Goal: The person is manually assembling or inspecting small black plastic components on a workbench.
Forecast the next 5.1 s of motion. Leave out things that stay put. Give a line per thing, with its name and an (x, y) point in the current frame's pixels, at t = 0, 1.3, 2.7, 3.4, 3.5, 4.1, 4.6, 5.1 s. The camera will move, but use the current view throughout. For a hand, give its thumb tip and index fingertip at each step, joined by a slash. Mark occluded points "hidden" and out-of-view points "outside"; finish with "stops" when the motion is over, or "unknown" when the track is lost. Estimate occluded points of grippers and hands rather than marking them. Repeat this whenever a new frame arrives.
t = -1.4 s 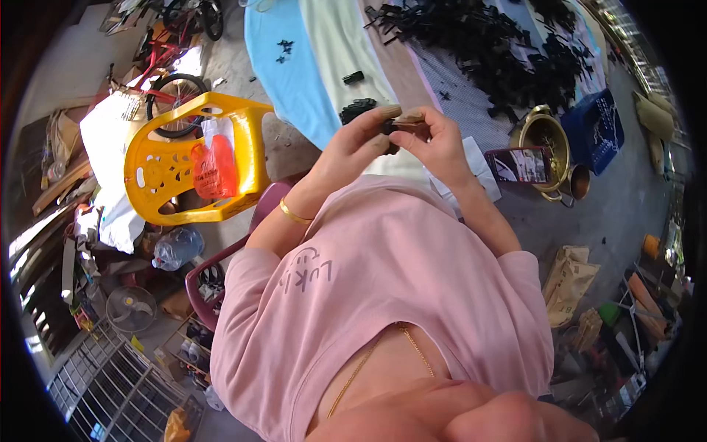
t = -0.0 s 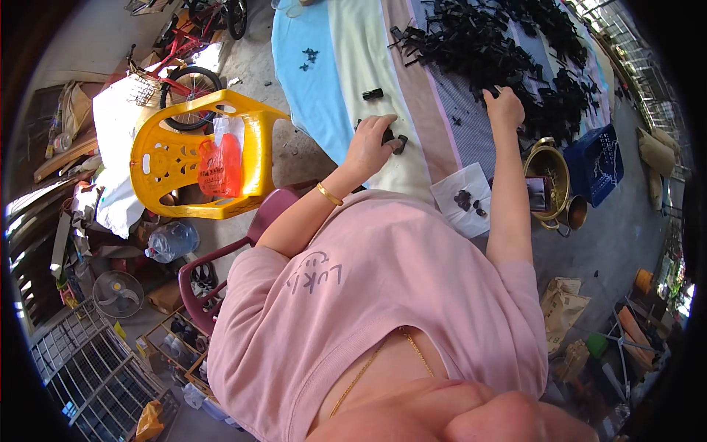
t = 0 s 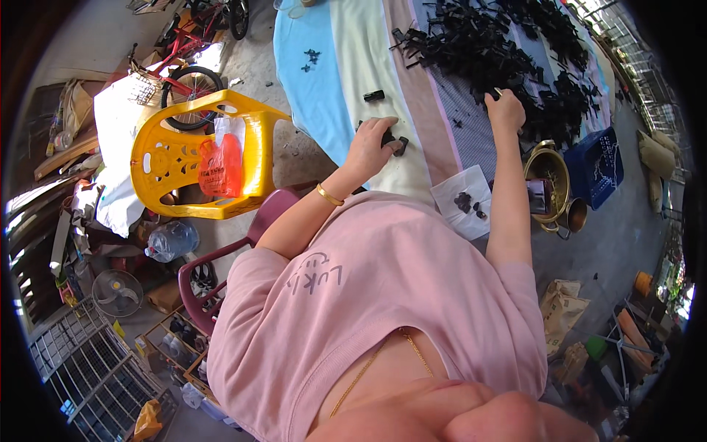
small metal trimming blade: hidden (409, 139) (423, 158) (412, 141) (410, 142) hidden hidden (412, 147)
small black plastic part: (495, 94) (400, 133) (402, 156) (396, 140) (395, 142) hidden hidden hidden
small black plastic part: hidden (386, 73) (386, 73) (386, 73) (386, 73) (386, 73) (417, 94) (414, 169)
left hand: (397, 142)/(394, 117) (405, 147)/(404, 132) (393, 148)/(406, 132) (405, 152)/(400, 134) (402, 152)/(398, 138) (398, 96)/(395, 85) (412, 91)/(413, 92) (391, 140)/(400, 137)
right hand: (486, 94)/(502, 96) (415, 143)/(409, 143) (412, 163)/(420, 151) (414, 146)/(408, 155) (411, 147)/(406, 158) (413, 132)/(414, 133) (442, 140)/(445, 128) (406, 155)/(402, 150)

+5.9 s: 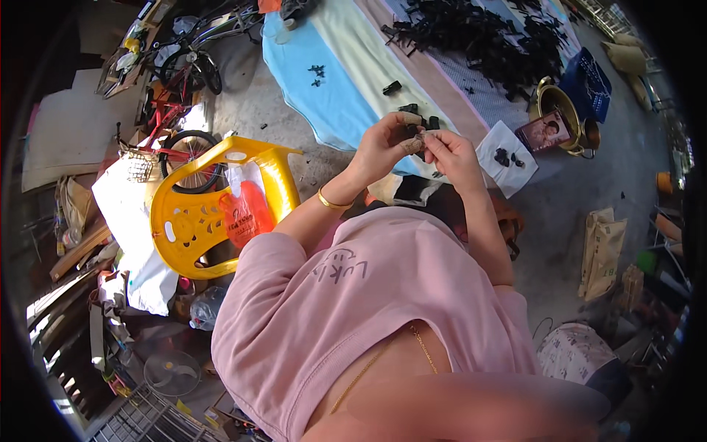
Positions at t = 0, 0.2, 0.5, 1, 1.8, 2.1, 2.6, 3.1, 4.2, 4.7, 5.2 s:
small metal trimming blade: (423, 133) (432, 139) (450, 148) (432, 130) (402, 103) (430, 125) (439, 125) (428, 124) (444, 113) (430, 117) (450, 108)
small black plastic part: (412, 130) (440, 145) (492, 158) (458, 86) (363, 47) (424, 76) (448, 78) (424, 70) hidden hidden hidden
small black plastic part: hidden hidden hidden hidden hidden hidden hidden hidden (395, 67) (399, 68) (438, 91)
left hand: (420, 142)/(419, 122) (430, 148)/(428, 130) (448, 159)/(447, 135) (428, 139)/(443, 97) (395, 105)/(395, 97) (420, 124)/(426, 114) (434, 127)/(439, 116) (421, 124)/(427, 117) (420, 41)/(424, 38) (401, 74)/(403, 71) (432, 89)/(437, 90)
right hand: (428, 136)/(421, 142) (436, 143)/(429, 152) (454, 150)/(446, 156) (448, 121)/(448, 114) (409, 110)/(405, 110) (429, 126)/(423, 133) (442, 130)/(432, 136) (428, 127)/(421, 132) (436, 112)/(441, 110) (425, 116)/(426, 115) (440, 106)/(447, 101)

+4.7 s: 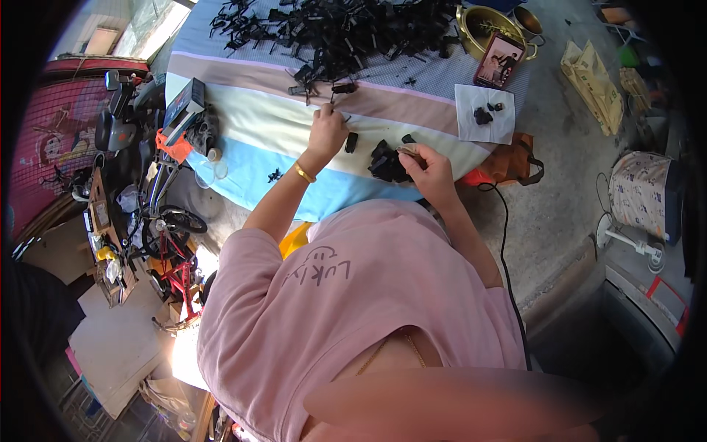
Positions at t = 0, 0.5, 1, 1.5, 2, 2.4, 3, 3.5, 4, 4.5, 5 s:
small metal trimming blade: (408, 152) (419, 133) (416, 147) (406, 149) (403, 151) (419, 157) (412, 153) (406, 157) (414, 155) (413, 155) (425, 149)
small black plastic part: (338, 119) (402, 138) (399, 154) (393, 147) (391, 155) (388, 147) (396, 154) (390, 158) (376, 132) stops
small black plastic part: (345, 88) (345, 88) (345, 88) (345, 88) (345, 88) (345, 88) (345, 88) (345, 88) (342, 89) (394, 124) (412, 157)
left hand: (343, 120)/(341, 116) (394, 137)/(397, 131) (392, 158)/(401, 149) (394, 157)/(395, 139) (394, 156)/(394, 146) (381, 137)/(390, 129) (405, 168)/(405, 144) (400, 165)/(398, 154) (360, 110)/(363, 93) (399, 128)/(397, 118) (411, 172)/(415, 144)
right hand: (404, 157)/(402, 153) (410, 141)/(410, 128) (408, 156)/(410, 147) (411, 152)/(409, 162) (404, 156)/(405, 168) (410, 162)/(413, 156) (416, 158)/(411, 162) (407, 162)/(401, 169) (414, 160)/(411, 157) (408, 165)/(411, 153) (414, 157)/(417, 148)

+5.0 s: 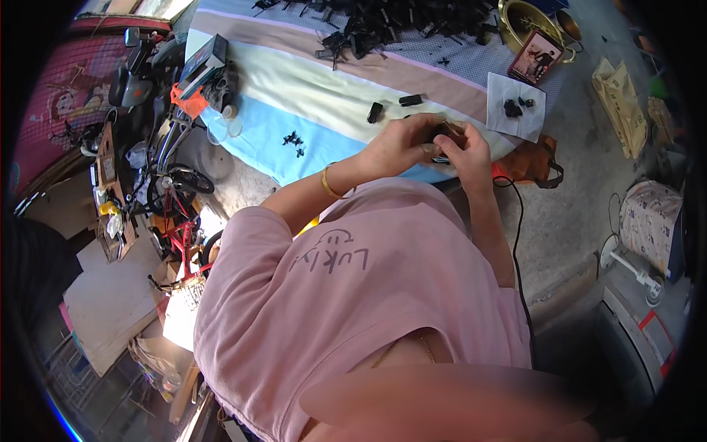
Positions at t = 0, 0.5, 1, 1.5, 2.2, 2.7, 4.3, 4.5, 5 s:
small metal trimming blade: (453, 128) (441, 136) (449, 130) (443, 129) (427, 130) (420, 127) (420, 140) (429, 130) (430, 117)
small black plastic part: (441, 133) (431, 131) (413, 114) (421, 129) (408, 121) (404, 121) hidden hidden hidden
small black plastic part: hidden hidden hidden hidden hidden hidden (403, 147) (415, 138) (416, 119)
left hand: (436, 150)/(443, 121) (434, 141)/(432, 129) (416, 109)/(422, 106) (421, 141)/(432, 123) (420, 140)/(426, 117) (417, 135)/(416, 121) (408, 131)/(410, 121) (420, 125)/(421, 116) (415, 135)/(421, 104)
right hand: (441, 135)/(444, 126) (443, 139)/(437, 146) (439, 137)/(439, 133) (429, 136)/(435, 128) (431, 136)/(423, 137) (425, 132)/(420, 137) (415, 146)/(417, 139) (418, 136)/(423, 132) (436, 122)/(431, 127)

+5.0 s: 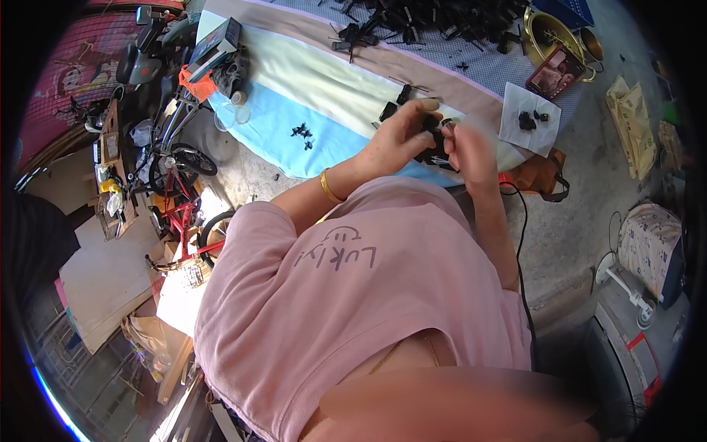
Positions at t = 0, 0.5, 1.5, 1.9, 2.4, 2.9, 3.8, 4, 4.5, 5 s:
small metal trimming blade: (446, 124) (440, 130) (435, 137) (451, 141) (445, 140) (440, 138) (431, 145) (453, 132) (457, 137) (444, 132)
small black plastic part: (432, 125) (430, 125) (420, 140) (419, 128) (434, 145) (425, 134) hidden hidden hidden hidden
small black plastic part: (404, 94) (404, 94) (404, 94) (404, 94) (404, 94) (404, 94) (406, 87) (413, 97) (438, 136) (427, 137)
left hand: (429, 141)/(438, 109) (428, 137)/(434, 115) (427, 141)/(433, 129) (412, 115)/(426, 108) (438, 162)/(445, 134) (434, 149)/(432, 131) (408, 95)/(406, 74) (422, 110)/(431, 106) (434, 142)/(442, 125) (438, 154)/(442, 134)
right hand: (452, 130)/(445, 135) (442, 135)/(435, 141) (435, 143)/(428, 150) (438, 146)/(443, 139) (444, 142)/(444, 138) (440, 146)/(432, 149) (436, 148)/(433, 144) (448, 141)/(451, 132) (444, 144)/(449, 139) (451, 137)/(442, 137)

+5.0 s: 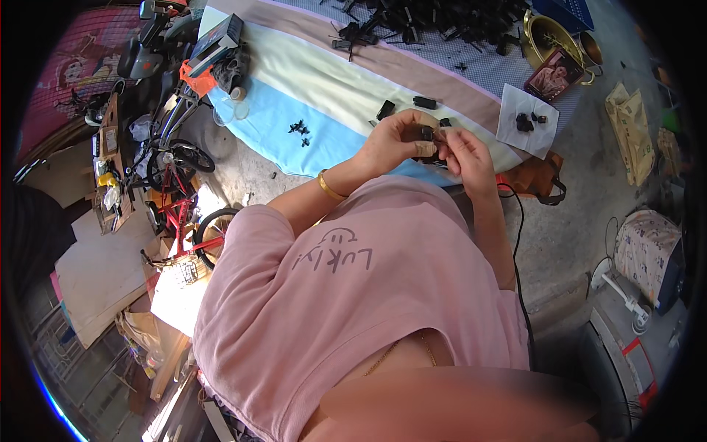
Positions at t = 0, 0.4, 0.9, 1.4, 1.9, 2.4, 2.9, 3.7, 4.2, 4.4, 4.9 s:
small black plastic part: (423, 134) (423, 134) (425, 137) (444, 157) (443, 131) (434, 130) (430, 119) (437, 109) hidden hidden hidden
small black plastic part: hidden hidden hidden hidden hidden hidden hidden (386, 125) (416, 130) (420, 129) (426, 118)
left hand: (434, 152)/(439, 132) (431, 148)/(431, 131) (432, 151)/(428, 114) (424, 170)/(437, 149) (436, 150)/(428, 142) (435, 143)/(436, 128) (430, 131)/(432, 113) (388, 137)/(386, 128) (409, 134)/(405, 91) (421, 157)/(430, 101) (433, 136)/(440, 111)
right hand: (447, 135)/(439, 135) (437, 143)/(431, 147) (442, 139)/(440, 136) (455, 152)/(453, 142) (455, 137)/(448, 131) (446, 142)/(441, 150) (441, 133)/(437, 141) (437, 145)/(435, 141) (433, 129)/(434, 125) (428, 143)/(429, 138) (456, 128)/(442, 127)

